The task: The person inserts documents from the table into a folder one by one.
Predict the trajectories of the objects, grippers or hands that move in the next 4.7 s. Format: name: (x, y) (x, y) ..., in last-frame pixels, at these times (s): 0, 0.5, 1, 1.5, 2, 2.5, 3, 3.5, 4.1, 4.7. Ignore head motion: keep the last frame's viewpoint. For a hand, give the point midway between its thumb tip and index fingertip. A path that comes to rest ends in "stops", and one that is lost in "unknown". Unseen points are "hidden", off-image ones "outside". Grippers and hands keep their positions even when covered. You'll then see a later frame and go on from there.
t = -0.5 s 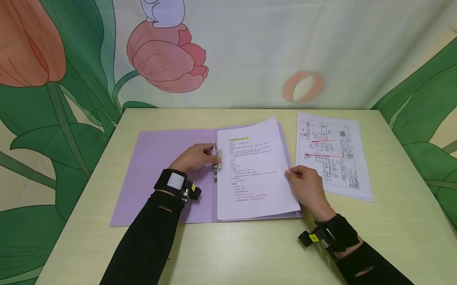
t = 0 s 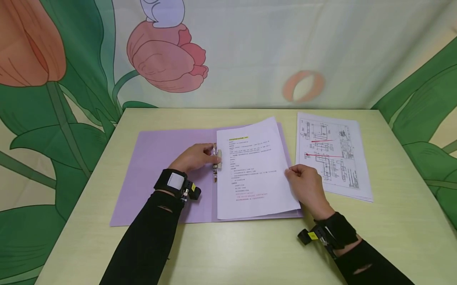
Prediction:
technical drawing sheet with red lines: (331, 154) (331, 154) (331, 154) (332, 154) (334, 153) (339, 151) (337, 149) (334, 135) (330, 115) (328, 115)
left hand: (219, 153) (220, 154) (220, 156) (220, 153) (219, 153) (219, 152) (219, 153) (220, 152) (221, 151) (237, 154)
right hand: (284, 171) (284, 171) (310, 165) (346, 167) (352, 166) (358, 161) (365, 159) unknown

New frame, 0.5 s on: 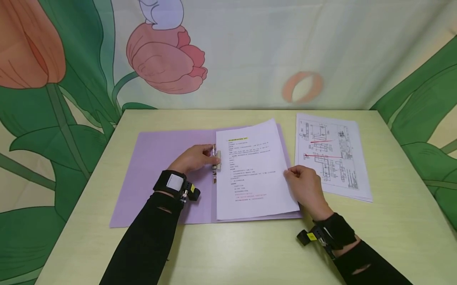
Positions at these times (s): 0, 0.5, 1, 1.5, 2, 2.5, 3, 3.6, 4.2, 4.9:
technical drawing sheet with red lines: (331, 154) (331, 154) (331, 154) (333, 154) (338, 151) (336, 150) (333, 136) (328, 116) (327, 116) (277, 165)
left hand: (219, 155) (219, 156) (219, 154) (218, 154) (219, 153) (219, 153) (219, 153) (220, 152) (236, 155) (236, 153)
right hand: (283, 171) (309, 165) (345, 167) (351, 167) (357, 162) (364, 160) unknown

